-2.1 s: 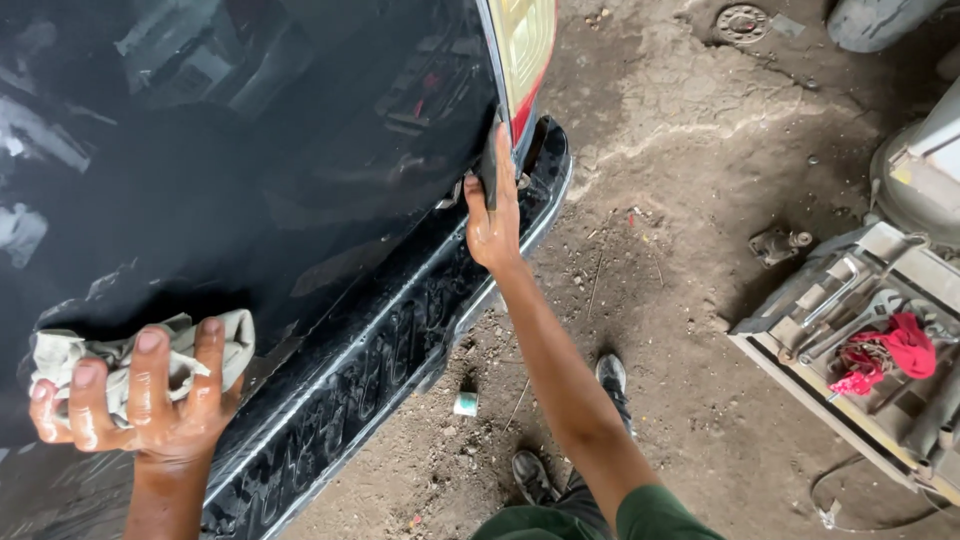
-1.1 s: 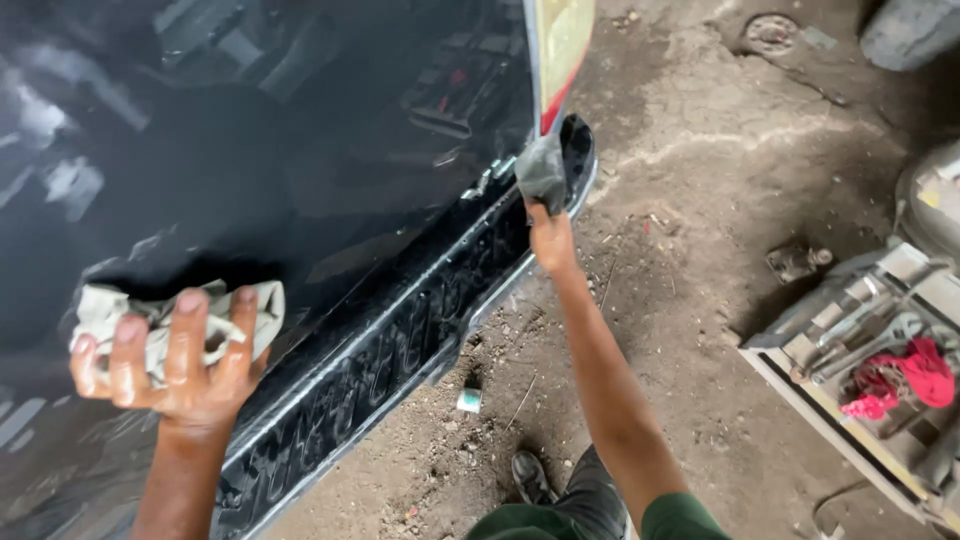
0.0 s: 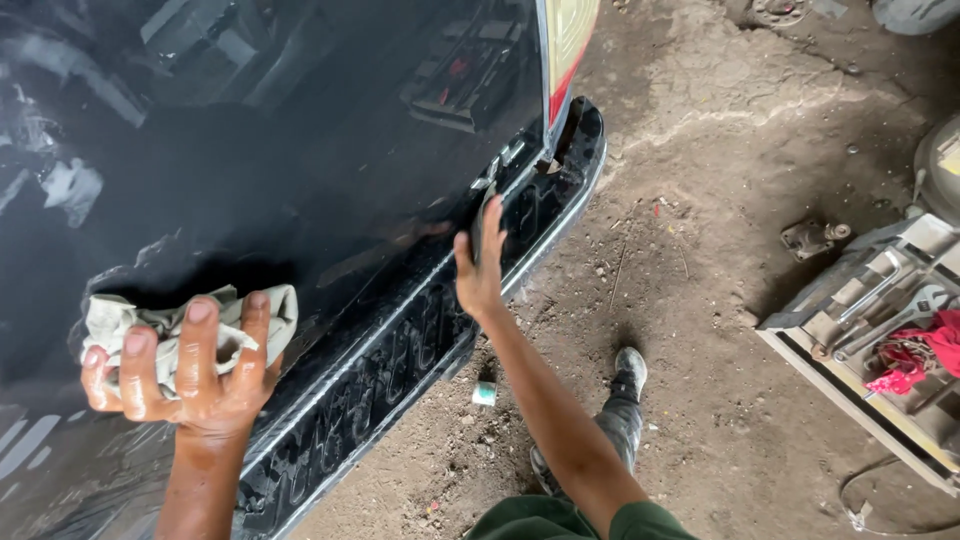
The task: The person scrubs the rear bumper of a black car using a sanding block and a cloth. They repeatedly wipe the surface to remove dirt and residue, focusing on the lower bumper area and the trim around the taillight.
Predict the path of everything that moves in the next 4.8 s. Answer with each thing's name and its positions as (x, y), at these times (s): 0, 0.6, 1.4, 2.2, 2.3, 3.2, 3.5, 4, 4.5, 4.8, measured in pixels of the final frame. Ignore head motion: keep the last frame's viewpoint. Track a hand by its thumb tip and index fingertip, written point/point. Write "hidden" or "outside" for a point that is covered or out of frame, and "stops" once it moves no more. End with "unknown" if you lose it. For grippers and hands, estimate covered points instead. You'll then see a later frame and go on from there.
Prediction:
dark gray sanding block: (480, 225) (507, 196) (486, 210) (490, 206) (526, 164) (530, 153) (537, 141) (526, 130) (577, 166) (541, 141)
crumpled off-white cloth: (190, 333) (191, 326) (193, 313) (197, 314) (194, 313) (188, 317) (192, 321) (182, 323) (175, 315) (185, 326)
left hand: (269, 312)/(251, 301) (273, 306)/(256, 295) (266, 289)/(260, 296) (264, 297)/(255, 298) (265, 297)/(255, 292) (259, 301)/(253, 305) (259, 304)/(248, 297) (256, 305)/(245, 305) (252, 299)/(236, 296) (256, 307)/(244, 310)
right hand: (469, 221)/(505, 183) (481, 204)/(503, 184) (453, 229)/(492, 200) (471, 206)/(510, 176) (506, 169)/(539, 145) (521, 176)/(535, 147) (521, 167)/(524, 168) (516, 165)/(536, 123) (556, 196)/(559, 177) (514, 172)/(519, 167)

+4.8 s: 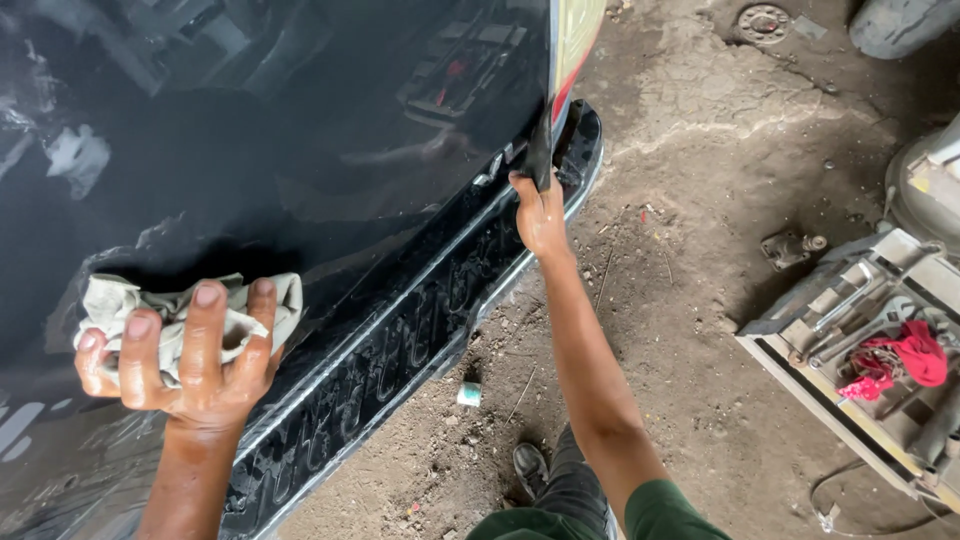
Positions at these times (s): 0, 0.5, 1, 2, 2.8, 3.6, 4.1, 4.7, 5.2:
dark gray sanding block: (540, 147) (578, 170) (538, 133) (542, 169) (521, 305) (605, 337) (500, 238) (394, 340) (453, 262)
crumpled off-white cloth: (189, 322) (191, 320) (185, 313) (192, 319) (305, 235) (322, 321) outside (138, 504) (142, 509)
left hand: (260, 305)/(251, 307) (262, 300)/(253, 300) (264, 308)/(258, 315) (263, 305)/(262, 302) (374, 250)/(362, 228) (359, 351)/(350, 345) (147, 507)/(134, 507) (214, 464)/(195, 480) (215, 468)/(199, 483)
right hand: (514, 177)/(517, 171) (556, 201)/(555, 186) (520, 163)/(531, 124) (535, 206)/(551, 143) (521, 324)/(517, 313) (599, 358)/(596, 341) (471, 261)/(497, 235) (364, 359)/(416, 303) (426, 295)/(469, 243)

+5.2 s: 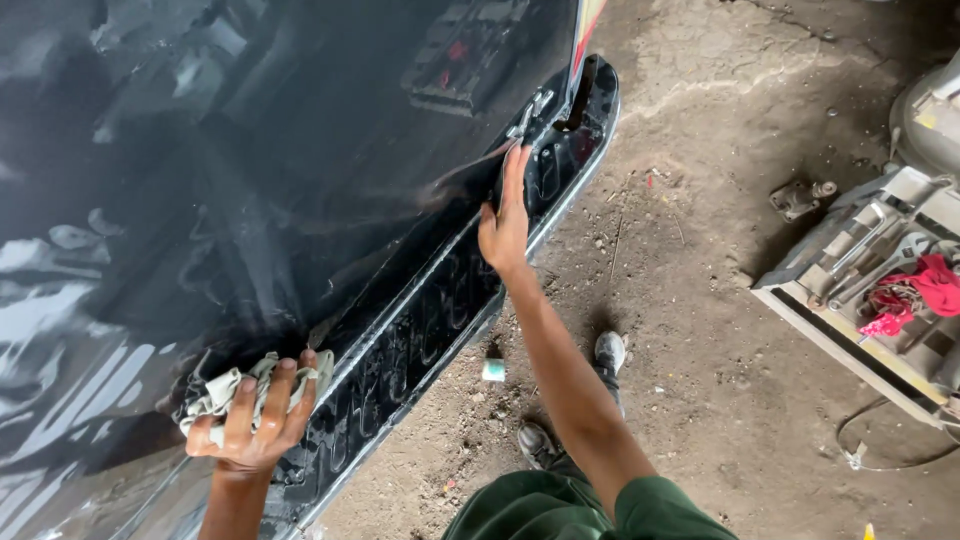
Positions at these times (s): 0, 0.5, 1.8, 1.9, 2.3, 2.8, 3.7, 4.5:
dark gray sanding block: (501, 177) (494, 177) (524, 154) (521, 150) (541, 124) (543, 125) (512, 171) (547, 129)
left hand: (307, 365)/(301, 370) (305, 366)/(300, 369) (303, 373)/(297, 373) (304, 374)/(297, 373) (311, 382)/(299, 380) (306, 374)/(295, 379) (310, 374)/(299, 382) (314, 395)/(305, 383)
right hand: (478, 208)/(513, 159) (504, 189)/(527, 129) (507, 186)/(545, 121) (502, 182)/(546, 116) (529, 148)/(567, 92) (531, 158)/(570, 92) (498, 180)/(545, 123) (532, 158)/(571, 99)

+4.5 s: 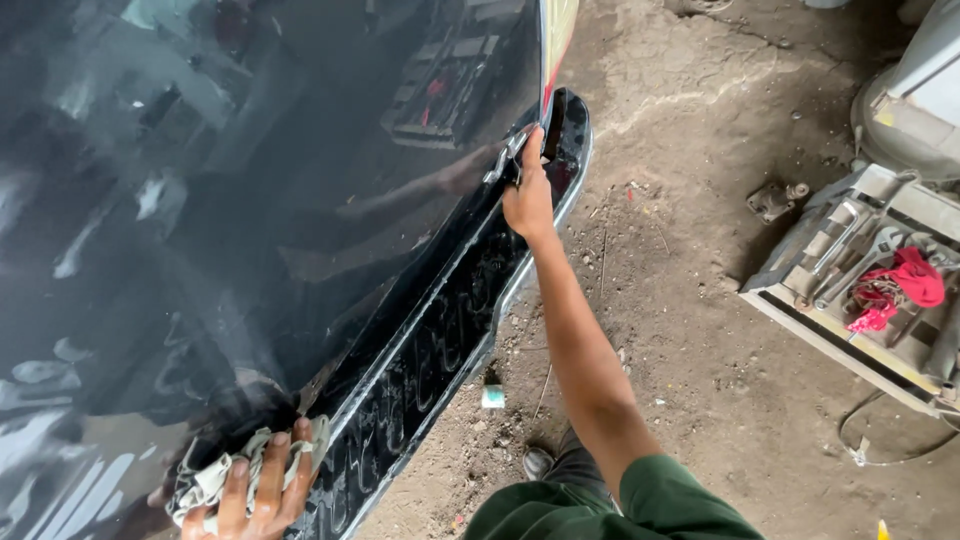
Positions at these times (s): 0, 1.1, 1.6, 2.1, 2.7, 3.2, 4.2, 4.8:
dark gray sanding block: (518, 162) (525, 167) (490, 201) (512, 177) (452, 251) (454, 273) (446, 261) (462, 228)
crumpled off-white cloth: (250, 465) (241, 473) (248, 458) (252, 463) (264, 446) (364, 218) (99, 513) (120, 493)
left hand: (311, 449)/(301, 438) (309, 448)/(295, 443) (313, 455)/(299, 431) (306, 441)/(302, 440) (313, 428)/(309, 422) (418, 253)/(408, 245) (181, 461)/(161, 473) (200, 460)/(168, 466)
right hand: (506, 191)/(537, 132) (523, 193)/(545, 139) (488, 223)/(509, 165) (493, 201)/(522, 150) (454, 274)/(469, 210) (440, 273)/(475, 213) (448, 260)/(476, 201) (453, 241)/(482, 176)

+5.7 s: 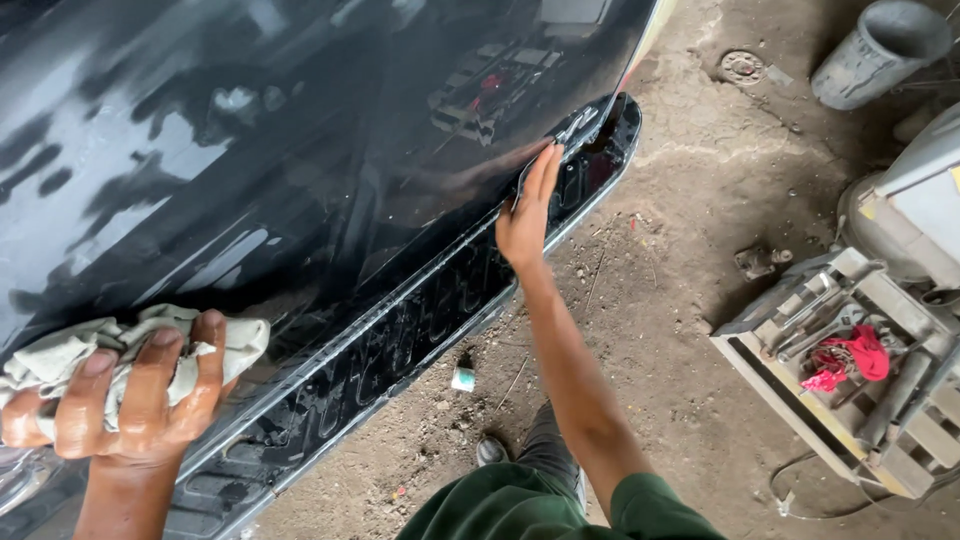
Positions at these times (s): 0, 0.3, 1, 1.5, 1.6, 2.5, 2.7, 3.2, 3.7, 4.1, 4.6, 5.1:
dark gray sanding block: (521, 186) (532, 178) (536, 179) (536, 198) (532, 173) (510, 201) (489, 216) (512, 192) (460, 233) (512, 206) (582, 153) (497, 216)
crumpled off-white cloth: (135, 363) (138, 364) (133, 370) (138, 384) (137, 379) (133, 373) (139, 367) (143, 365) (138, 354) (120, 377) (115, 389) (139, 354)
left hand: (210, 343)/(212, 345) (213, 345)/(205, 349) (219, 353)/(197, 351) (218, 362)/(184, 349) (224, 372)/(194, 354) (230, 364)/(197, 348) (232, 357)/(204, 344) (234, 356)/(198, 333) (225, 372)/(199, 345) (184, 403)/(164, 374) (174, 406)/(154, 378) (243, 348)/(204, 339)
right hand: (509, 201)/(545, 150) (512, 200)/(554, 147) (523, 208)/(561, 151) (531, 214)/(558, 159) (531, 212)/(557, 151) (503, 223)/(538, 167) (478, 243)/(510, 188) (495, 206)/(543, 156) (467, 230)/(513, 180) (505, 226)/(544, 162) (556, 165)/(600, 124) (483, 218)/(539, 176)

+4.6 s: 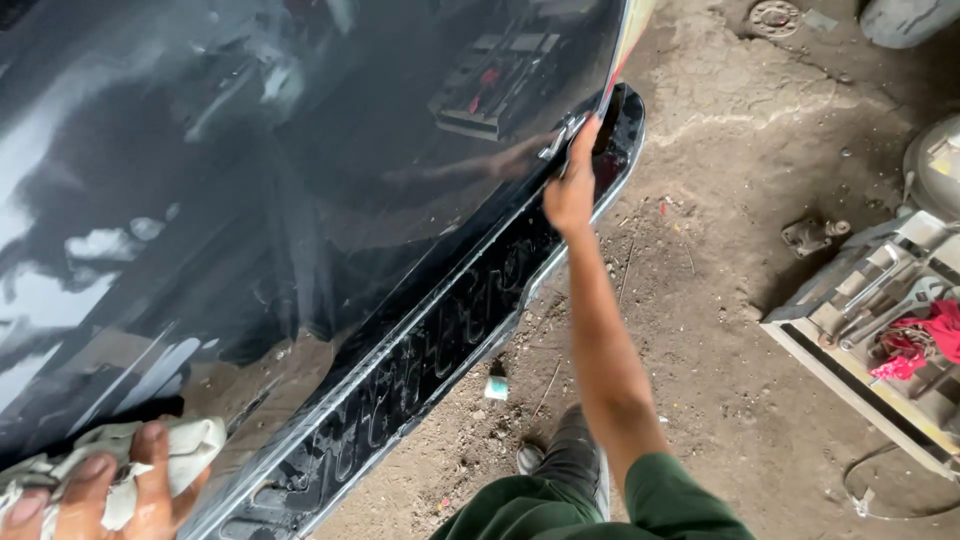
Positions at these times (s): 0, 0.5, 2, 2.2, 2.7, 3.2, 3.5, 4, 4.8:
dark gray sanding block: (569, 158) (480, 240) (502, 271) (522, 298) (637, 279) (584, 136) (569, 139) (571, 151) (587, 139)
crumpled off-white cloth: (108, 465) (105, 445) (209, 454) (462, 383) (634, 316) (635, 367) (637, 383) (641, 380) (646, 397)
left hand: (171, 471)/(143, 450) (217, 419)/(170, 420) (282, 418)/(243, 420) (477, 362)/(464, 359) (642, 299)/(632, 298) (627, 340)/(615, 344) (625, 360)/(616, 363) (630, 359)/(620, 363) (631, 378)/(624, 384)
right hand: (543, 173)/(584, 124) (466, 242)/(519, 193) (500, 284)/(502, 241) (551, 316)/(530, 280) (650, 286)/(628, 274) (564, 153)/(577, 130) (553, 156)/(567, 140) (559, 157)/(571, 139) (571, 145)/(585, 132)

